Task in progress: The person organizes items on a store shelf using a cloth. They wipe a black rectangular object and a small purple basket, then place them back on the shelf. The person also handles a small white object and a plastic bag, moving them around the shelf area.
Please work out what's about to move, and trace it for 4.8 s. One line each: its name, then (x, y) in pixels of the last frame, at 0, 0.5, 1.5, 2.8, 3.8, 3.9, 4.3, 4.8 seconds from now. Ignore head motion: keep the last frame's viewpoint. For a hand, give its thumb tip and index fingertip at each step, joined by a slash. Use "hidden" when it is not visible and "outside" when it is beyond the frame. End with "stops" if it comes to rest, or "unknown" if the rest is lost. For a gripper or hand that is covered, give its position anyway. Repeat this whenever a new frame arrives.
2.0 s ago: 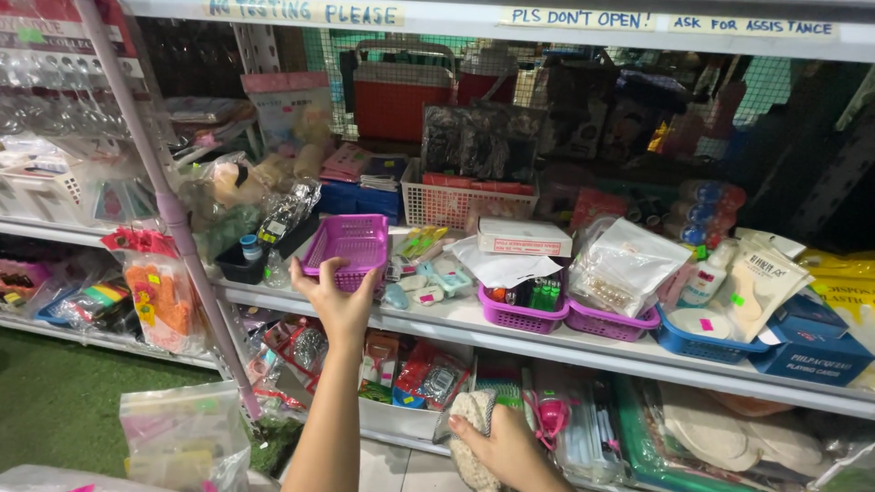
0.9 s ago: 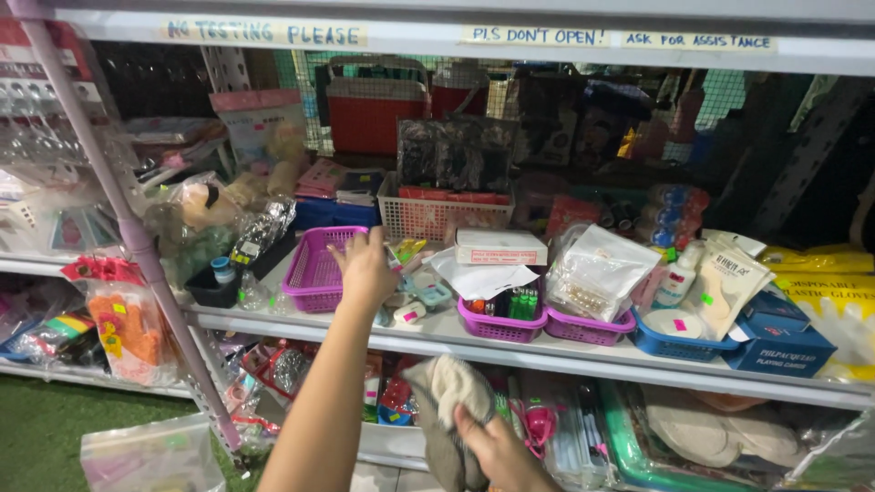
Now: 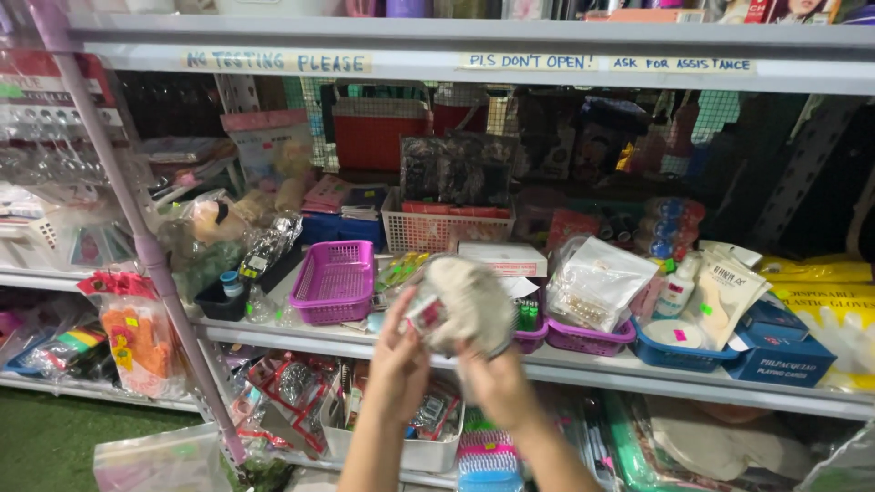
cream knitted cloth: (472, 306) (444, 383) (468, 388) (508, 272) (506, 315) (504, 316) (488, 315) (437, 276)
small purple basket: (334, 280) (334, 280) (334, 280) (334, 280) (348, 276) (346, 277) (349, 273) (345, 243)
small clear case with pink label: (425, 314) (363, 274) hidden hidden hidden hidden hidden hidden
left hand: (414, 329)/(408, 290) (350, 259)/(353, 254) (391, 295)/(393, 274) (426, 251)/(421, 205) (359, 283)/(351, 275) (360, 285)/(354, 280) (350, 306)/(339, 292) (335, 276)/(333, 267)
right hand: (457, 342)/(451, 312) (447, 396)/(433, 382) (469, 392)/(461, 364) (477, 286)/(469, 282) (502, 317)/(500, 308) (500, 318)/(499, 308) (482, 300)/(487, 299) (430, 275)/(432, 262)

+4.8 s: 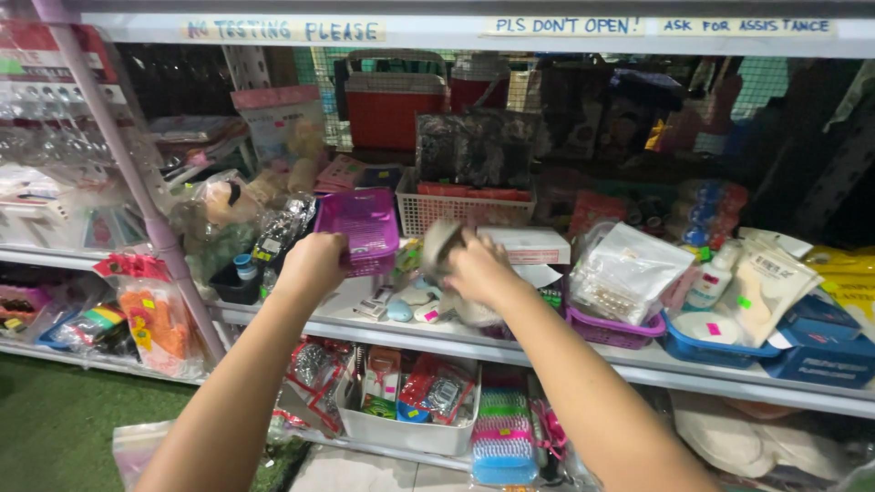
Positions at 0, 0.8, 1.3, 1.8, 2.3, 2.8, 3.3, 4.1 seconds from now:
cream knitted cloth: (454, 267) (454, 318) (454, 318) (454, 318) (454, 318) (454, 318) (454, 318) hidden
small purple basket: (357, 230) (435, 219) (432, 235) (404, 270) (415, 276) (486, 227) (494, 229) (459, 252)
small clear case with pink label: hidden (461, 262) (459, 278) (439, 317) (474, 302) (510, 286) (519, 285) (488, 307)
small clear case with pink label: hidden (440, 259) (439, 277) (416, 321) (448, 302) (481, 282) (491, 282) (461, 306)
left hand: (347, 264)/(345, 254) (395, 288)/(372, 264) (353, 242)/(349, 251) (421, 273)/(423, 266) (444, 307)/(445, 294) (376, 217)/(375, 217) (362, 322)/(369, 310) (343, 228)/(337, 241)
right hand: (446, 264)/(448, 250) (482, 241)/(485, 200) (479, 253)/(476, 215) (457, 291)/(449, 249) (468, 309)/(461, 263) (528, 264)/(527, 223) (541, 261)/(542, 220) (507, 279)/(505, 237)

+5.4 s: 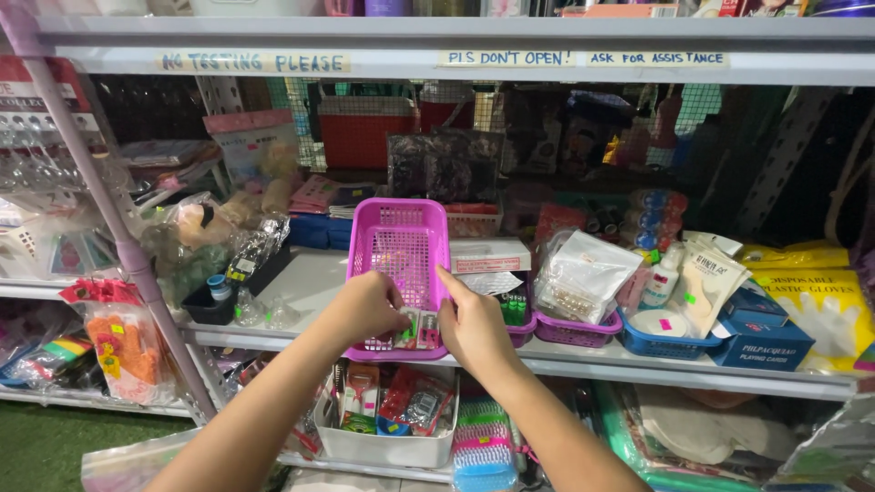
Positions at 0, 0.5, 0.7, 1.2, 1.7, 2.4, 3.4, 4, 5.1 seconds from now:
cream knitted cloth: hidden hidden hidden hidden (412, 283) (403, 218) (474, 412) (437, 272) (467, 305)
small purple basket: (398, 277) (397, 275) (395, 263) (326, 257) (310, 276) (324, 287) stops
small case with green sticker: (406, 328) (430, 324) (426, 313) (360, 289) (339, 309) (351, 304) hidden (352, 300) (352, 300)
left hand: (404, 325)/(389, 314) (426, 318)/(415, 306) (421, 288)/(398, 266) (293, 276)/(285, 286) (279, 281)/(265, 286) (299, 291)/(280, 296) (381, 317)/(375, 316) (431, 272)/(439, 269) (386, 298)/(373, 294)
right hand: (446, 304)/(438, 263) (444, 303)/(437, 266) (441, 293)/(434, 259) (377, 268)/(379, 242) (379, 303)/(371, 295) (434, 197)/(436, 201) (494, 372)/(463, 371) (428, 276)/(437, 261) (501, 271)/(488, 268)

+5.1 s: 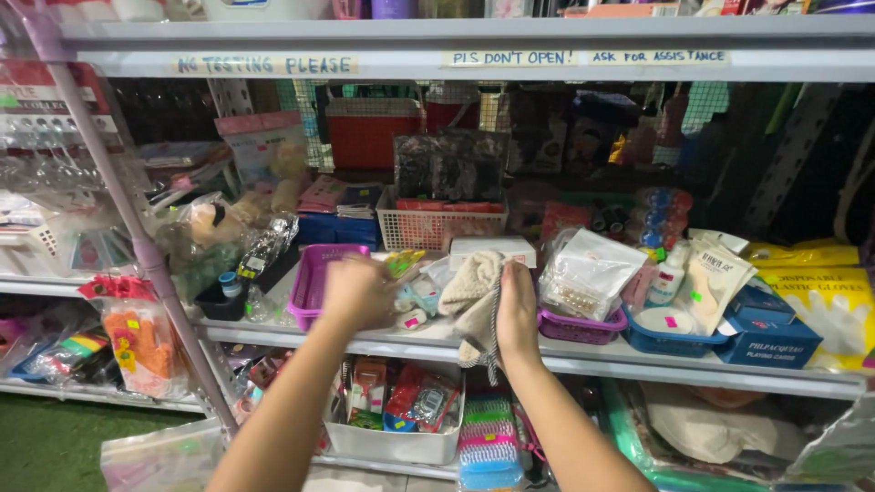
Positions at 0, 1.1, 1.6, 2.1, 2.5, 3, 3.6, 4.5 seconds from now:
cream knitted cloth: (476, 301) (461, 274) (479, 285) (474, 288) (487, 295) (450, 263) (462, 280) (493, 313)
small white item with pink sticker: (412, 320) hidden (348, 258) (326, 306) stops
left hand: (396, 295)/(383, 291) (441, 288)/(450, 242) (358, 269)/(342, 252) (404, 295)/(392, 291) (413, 303)/(409, 306) (433, 264)/(442, 253) (442, 262)/(448, 265) (386, 282)/(384, 281)
right hand: (509, 268)/(496, 265) (443, 271)/(457, 254) (477, 266)/(486, 254) (510, 256)/(509, 252) (529, 267)/(510, 262) (452, 294)/(440, 257) (452, 273)/(463, 256) (510, 292)/(503, 279)

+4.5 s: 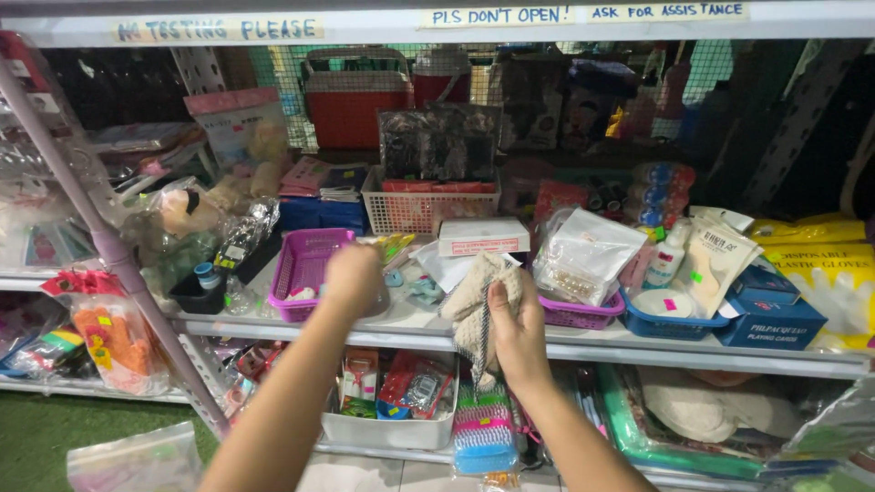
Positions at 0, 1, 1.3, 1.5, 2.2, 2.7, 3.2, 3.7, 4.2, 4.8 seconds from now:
cream knitted cloth: (477, 307) (475, 303) (455, 284) (469, 267) (476, 262) (482, 264) (495, 270) (460, 253) (480, 234) (469, 248)
small light blue item: hidden (395, 252) (379, 250) (367, 249) (318, 243) (291, 300) stops
light blue pack with pink sticker: (425, 291) (425, 291) (425, 291) (425, 291) (425, 291) (425, 291) (425, 282) (426, 236) (462, 268) (453, 270)
left hand: (367, 273)/(365, 271) (379, 249)/(381, 249) (449, 258)/(448, 256) (456, 263)/(449, 262) (313, 247)/(302, 234) (382, 288)/(381, 287) (436, 296)/(423, 269) (416, 254)/(403, 211) (456, 280)/(458, 228) (454, 280)/(449, 252)
right hand: (495, 285)/(487, 270) (502, 274)/(485, 254) (466, 258)/(464, 221) (468, 236)/(465, 226) (469, 226)/(472, 219) (496, 221)/(484, 216) (508, 233)/(495, 226) (480, 220)/(467, 195) (490, 197)/(465, 212) (484, 230)/(465, 243)

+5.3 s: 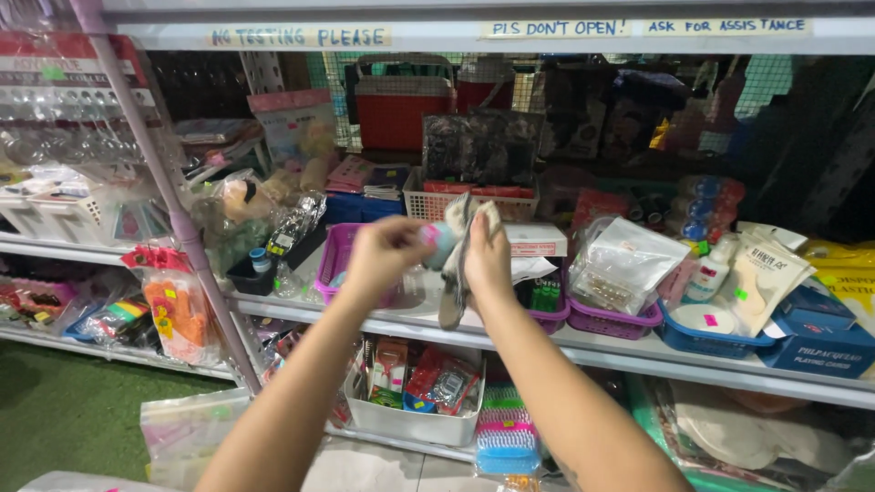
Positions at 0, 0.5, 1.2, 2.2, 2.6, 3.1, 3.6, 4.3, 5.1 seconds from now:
cream knitted cloth: (463, 246) (514, 219) (526, 228) (427, 277) (527, 240) (548, 246) (548, 245) (553, 244) (540, 199)
light blue pack with pink sticker: (435, 242) (398, 259) (361, 276) stops
mint green curved plastic item: hidden (457, 284) hidden hidden (390, 194) (373, 255) stops
clear plastic packet with green sticker: hidden (427, 255) (427, 255) (427, 255) (427, 255) (427, 255) (427, 255) (437, 223) (476, 256)
left hand: (430, 249)/(425, 225) (348, 271)/(345, 264) (454, 272)/(444, 275) (406, 275)/(431, 251) (381, 203)/(388, 208) (373, 260)/(365, 258) (406, 240)/(385, 225) (445, 216)/(428, 224) (466, 284)/(454, 253)
right hand: (483, 211)/(469, 211) (542, 177)/(524, 178) (539, 191)/(532, 184) (440, 278)/(427, 252) (542, 218)/(532, 219) (567, 224)/(555, 221) (569, 217)/(552, 215) (590, 219)/(566, 209) (522, 190)/(509, 194)

